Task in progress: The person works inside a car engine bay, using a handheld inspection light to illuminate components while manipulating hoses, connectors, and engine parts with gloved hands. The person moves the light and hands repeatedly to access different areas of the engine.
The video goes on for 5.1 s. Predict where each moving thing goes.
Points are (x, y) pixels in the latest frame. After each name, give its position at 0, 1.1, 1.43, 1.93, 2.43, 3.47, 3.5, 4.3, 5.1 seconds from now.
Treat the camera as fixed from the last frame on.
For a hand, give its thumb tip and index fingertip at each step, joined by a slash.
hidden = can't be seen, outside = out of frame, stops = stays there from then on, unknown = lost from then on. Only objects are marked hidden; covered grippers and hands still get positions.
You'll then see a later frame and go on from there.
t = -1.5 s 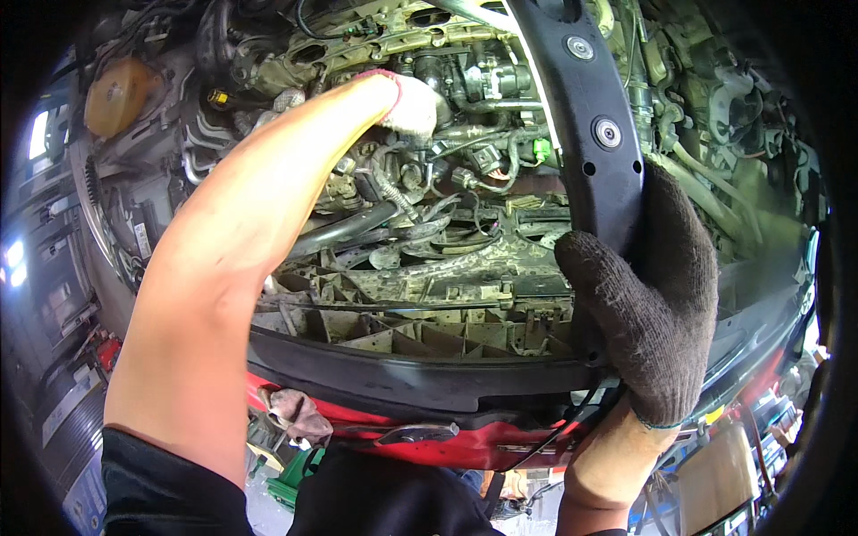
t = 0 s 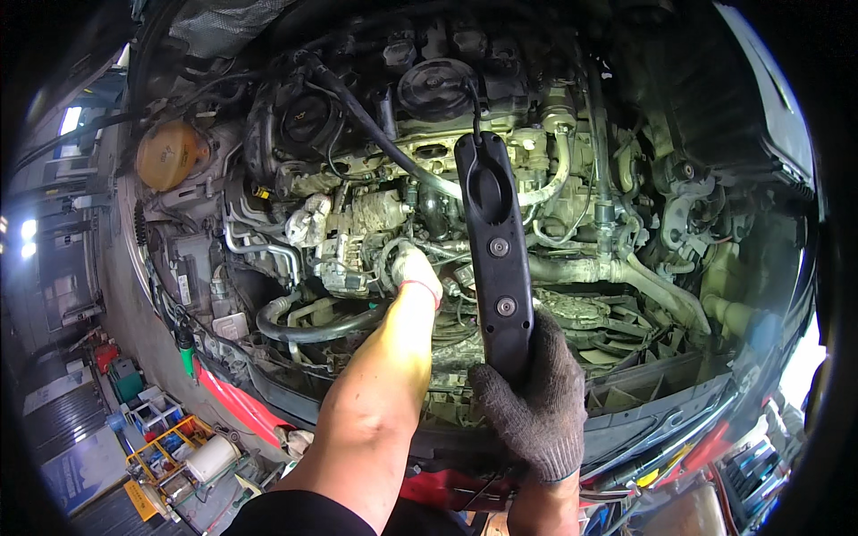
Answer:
black LED inspection light bar: (500, 275) (569, 273) (597, 280) (577, 275) (570, 272) (561, 267) (561, 266) (567, 263) (575, 269)
left hand: (426, 253)/(413, 258) (457, 247)/(429, 248) (431, 270)/(423, 267) (455, 222)/(456, 214) (465, 245)/(458, 228) (469, 249)/(459, 245) (470, 247)/(459, 242) (457, 249)/(456, 242) (488, 258)/(479, 256)
right hand: (482, 374)/(521, 317) (506, 382)/(561, 309) (517, 385)/(578, 311) (506, 380)/(568, 307) (510, 375)/(565, 304) (508, 366)/(562, 303) (508, 367)/(562, 303) (514, 366)/(563, 305) (512, 363)/(573, 304)

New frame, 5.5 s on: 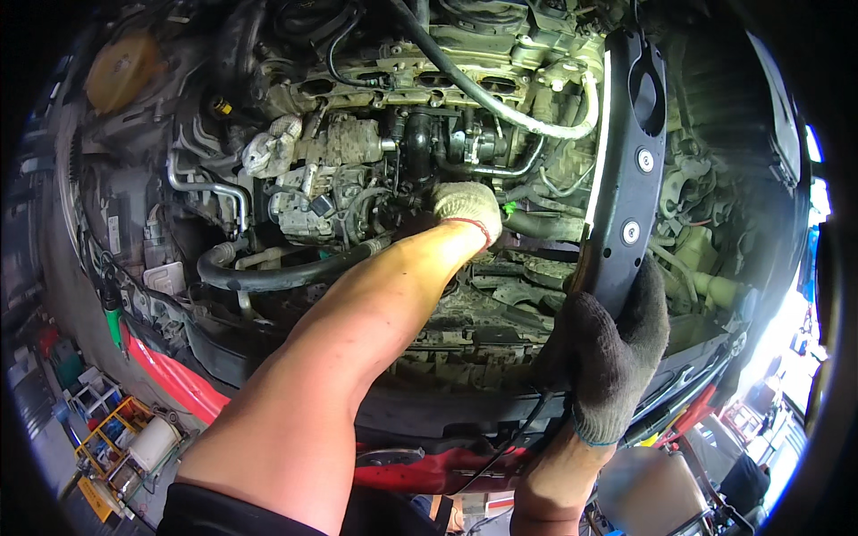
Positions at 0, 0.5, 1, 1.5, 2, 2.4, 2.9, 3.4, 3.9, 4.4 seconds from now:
black LED inspection light bar: (626, 201) (637, 207) (642, 211) (618, 216) (609, 209) (613, 209) (611, 208) (594, 208) (582, 198) (585, 201)
black wiring harness with red-wired plug: (465, 215) (464, 198) (464, 181) (459, 219) (455, 207) stops
left hand: (488, 222)/(471, 212) (462, 208)/(462, 203) (459, 172)/(458, 161) (435, 229)/(437, 230) (386, 189)/(401, 172) (390, 121)/(385, 117) (345, 151)/(353, 133) (326, 211)/(288, 206) (359, 215)/(352, 226) (333, 149)/(337, 152)
right hand: (569, 300)/(607, 249) (576, 301)/(615, 255) (588, 309)/(614, 245) (580, 307)/(612, 241) (566, 306)/(601, 246) (571, 309)/(604, 245) (571, 308)/(604, 246) (552, 302)/(588, 241) (540, 300)/(570, 245) (546, 300)/(573, 251)

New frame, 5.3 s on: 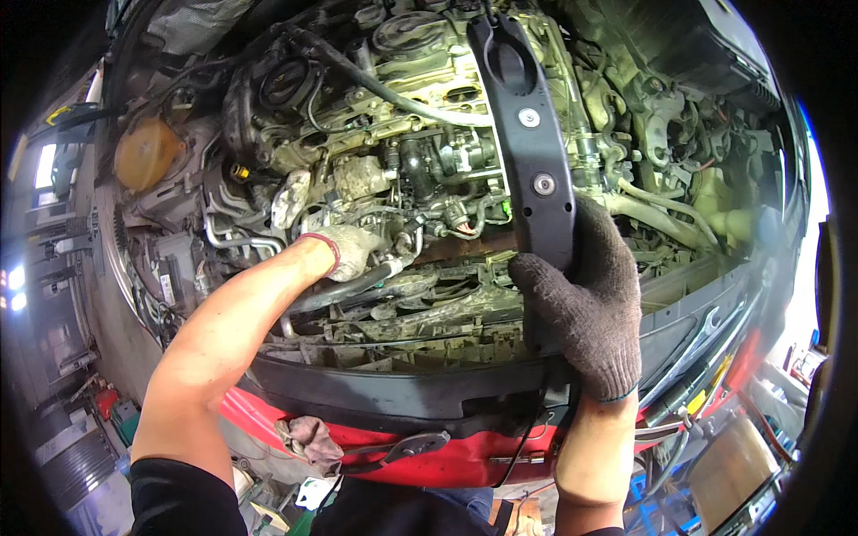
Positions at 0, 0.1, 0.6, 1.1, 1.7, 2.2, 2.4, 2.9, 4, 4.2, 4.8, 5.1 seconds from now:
black LED inspection light bar: (538, 167) (536, 169) (543, 170) (540, 169) (578, 168) (601, 169) (676, 200) (715, 274) (718, 211) stops
green connector on a wire: hidden hidden (367, 261) (412, 297) (429, 296) (480, 252) (474, 229) (449, 289) (463, 278) (456, 277) hidden hidden
left hand: (363, 267)/(376, 250) (353, 270)/(364, 251) (396, 222)/(390, 215) (406, 258)/(406, 251) (423, 261)/(415, 257) (452, 249)/(425, 253) (436, 236)/(408, 241) (413, 264)/(408, 248) (391, 232)/(399, 230) (368, 208)/(378, 201) (426, 224)/(434, 202) (442, 219)/(433, 205)
right hand: (519, 260)/(545, 211) (519, 266)/(543, 213) (526, 267)/(545, 216) (518, 258)/(553, 215) (549, 258)/(577, 203) (554, 263)/(602, 189) (623, 316)/(680, 223) (670, 343)/(715, 313) (456, 282)/(462, 276) (451, 278)/(470, 281) (467, 292)/(471, 293) (497, 287)/(498, 287)

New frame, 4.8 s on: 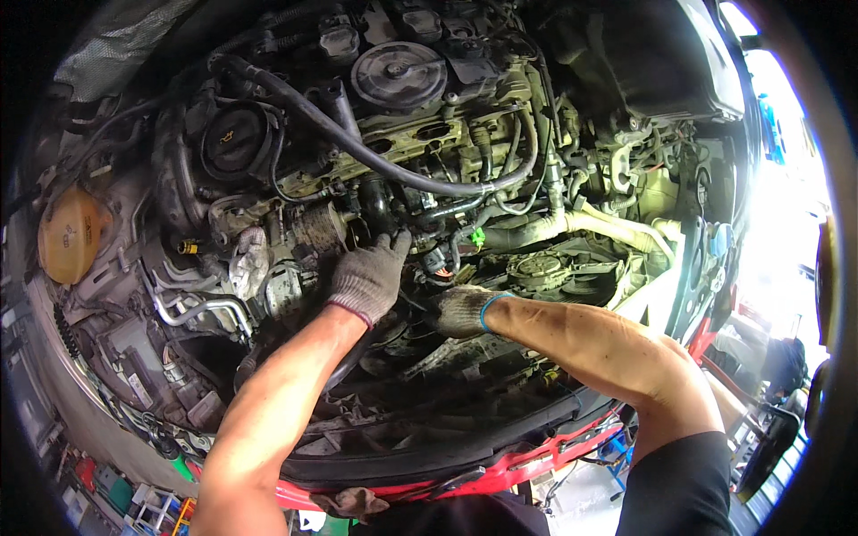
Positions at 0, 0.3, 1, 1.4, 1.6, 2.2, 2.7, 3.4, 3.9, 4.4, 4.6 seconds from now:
left hand: (387, 266)/(390, 241) (402, 257)/(388, 243) (380, 259)/(386, 237) (365, 298)/(358, 294) (379, 292)/(363, 280) (382, 294)/(376, 293) (376, 285)/(377, 285) (359, 293)/(352, 276) (380, 259)/(390, 246) (380, 232)/(379, 216) (374, 231)/(372, 215)
right hand: (435, 320)/(436, 317) (462, 309)/(461, 306) (471, 257)/(466, 257) (481, 264)/(480, 262) (474, 279)/(473, 276) (440, 288)/(435, 281) (459, 306)/(460, 300) (415, 331)/(418, 327) (406, 313)/(404, 307) (395, 284)/(388, 269) (381, 271)/(382, 272)

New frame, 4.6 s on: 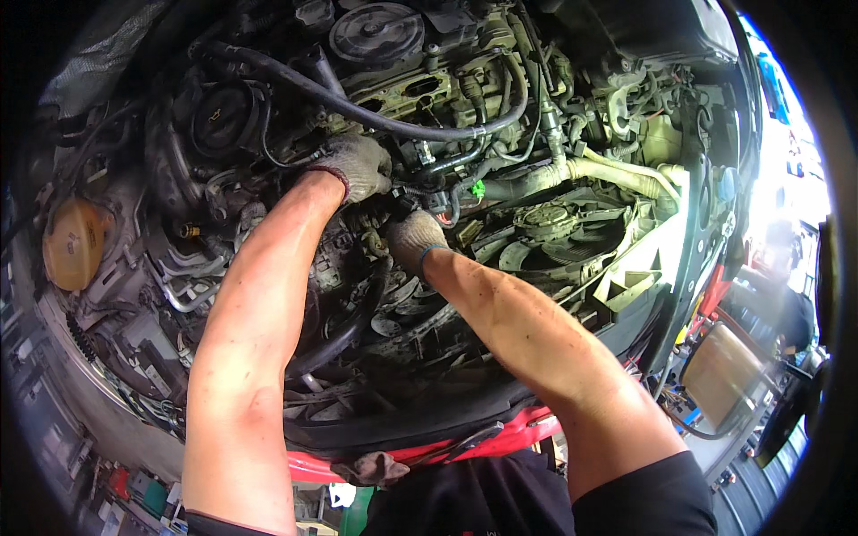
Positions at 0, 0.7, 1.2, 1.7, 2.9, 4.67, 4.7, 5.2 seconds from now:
green connector on a wire: hidden (417, 204) (431, 190) (449, 172) (515, 209) hidden hidden hidden
left hand: (382, 190)/(379, 175) (395, 177)/(383, 176) (404, 173)/(401, 178) (426, 156)/(422, 142) (405, 220)/(420, 199) (432, 240)/(429, 234) (431, 239)/(428, 231) (453, 236)/(451, 238)
right hand: (392, 231)/(393, 232) (406, 226)/(421, 224) (417, 238)/(421, 239) (465, 201)/(473, 169) (500, 205)/(503, 209) (452, 192)/(449, 187) (451, 192)/(448, 187) (488, 208)/(489, 210)

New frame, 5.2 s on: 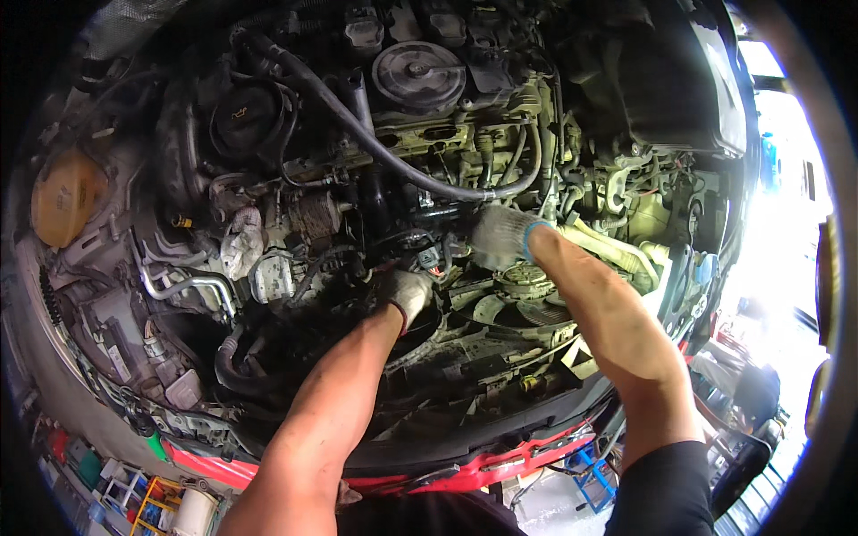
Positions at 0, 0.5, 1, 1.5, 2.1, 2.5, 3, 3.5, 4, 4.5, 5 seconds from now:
crumpled white rag: (241, 243) (241, 243) (241, 243) (241, 243) (241, 243) (241, 243) (241, 243) (241, 243) (241, 243) (243, 235) (240, 223)
left hand: (430, 280)/(428, 281) (445, 316)/(442, 313) (366, 237)/(372, 233) (375, 231)/(366, 225) (376, 279)/(377, 251) (378, 274)/(388, 255) (367, 276)/(368, 237) (226, 364)/(215, 342) (247, 371)/(237, 355) (292, 260)/(310, 225) (300, 238)/(288, 221)
right hand: (468, 259)/(467, 261) (453, 270)/(451, 266) (444, 265)/(445, 260) (457, 267)/(462, 262) (484, 238)/(485, 237) (491, 242)/(492, 240) (467, 265)/(483, 248) (460, 322)/(481, 308) (416, 391)/(433, 383) (419, 391)/(435, 388) (414, 395)/(431, 391)

